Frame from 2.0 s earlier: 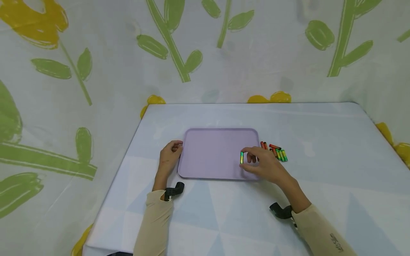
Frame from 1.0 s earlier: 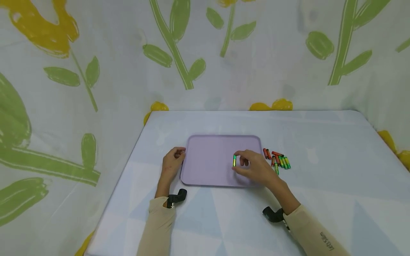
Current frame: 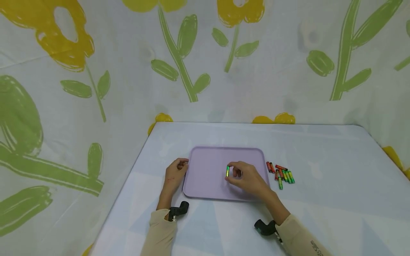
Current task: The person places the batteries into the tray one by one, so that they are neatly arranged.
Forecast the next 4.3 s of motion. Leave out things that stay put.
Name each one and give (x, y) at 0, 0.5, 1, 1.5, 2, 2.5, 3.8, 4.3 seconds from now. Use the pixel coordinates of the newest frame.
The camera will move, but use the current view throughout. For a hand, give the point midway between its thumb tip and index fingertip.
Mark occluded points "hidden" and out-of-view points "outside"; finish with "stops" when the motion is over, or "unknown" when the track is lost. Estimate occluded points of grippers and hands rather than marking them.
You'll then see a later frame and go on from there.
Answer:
green and yellow battery: (227, 171) (221, 172) (213, 172) (207, 172) (201, 172) (197, 170) (190, 169) (190, 169)
right hand: (226, 174) (219, 174) (210, 175) (204, 174) (198, 174) (194, 173) (188, 173) (192, 172)

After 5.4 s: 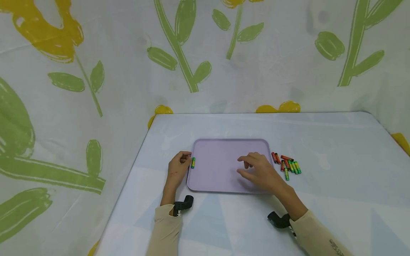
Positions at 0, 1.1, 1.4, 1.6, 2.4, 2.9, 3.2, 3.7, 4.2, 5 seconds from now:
green and yellow battery: (286, 174) (286, 174) (286, 174) (286, 174) (288, 173) (286, 170) (278, 165) (260, 165) (249, 165) (226, 163)
right hand: (237, 168) (279, 170) (283, 172) (284, 173) (286, 174) (286, 172) (277, 168) (259, 168) (248, 168) (225, 167)

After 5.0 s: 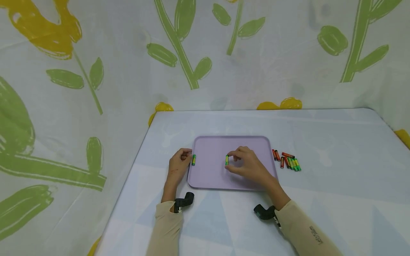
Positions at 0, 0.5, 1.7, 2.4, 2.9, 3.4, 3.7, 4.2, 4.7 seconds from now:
green and yellow battery: (227, 161) (218, 160) (205, 160) (200, 160) (198, 160) stops
right hand: (226, 165) (217, 163) (203, 163) (199, 163) (196, 163) (195, 162) (199, 159) (220, 157) (250, 158)

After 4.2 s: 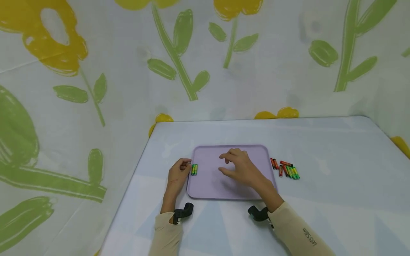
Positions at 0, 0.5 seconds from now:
right hand: (219, 166) (248, 166)

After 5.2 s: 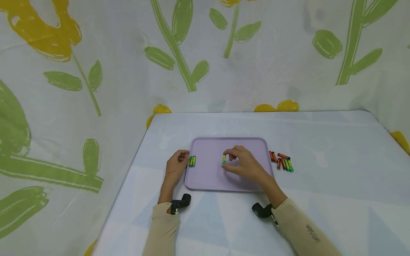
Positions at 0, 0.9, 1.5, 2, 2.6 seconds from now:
green and yellow battery: (224, 160) (207, 161) (200, 161) stops
right hand: (222, 162) (205, 164) (197, 164) (195, 163) (201, 161)

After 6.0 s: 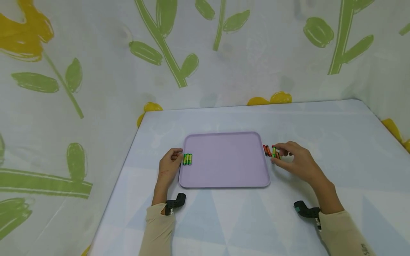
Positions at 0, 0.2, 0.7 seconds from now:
green and yellow battery: (274, 153) (268, 153) (257, 155)
right hand: (273, 155) (268, 156) (256, 159)

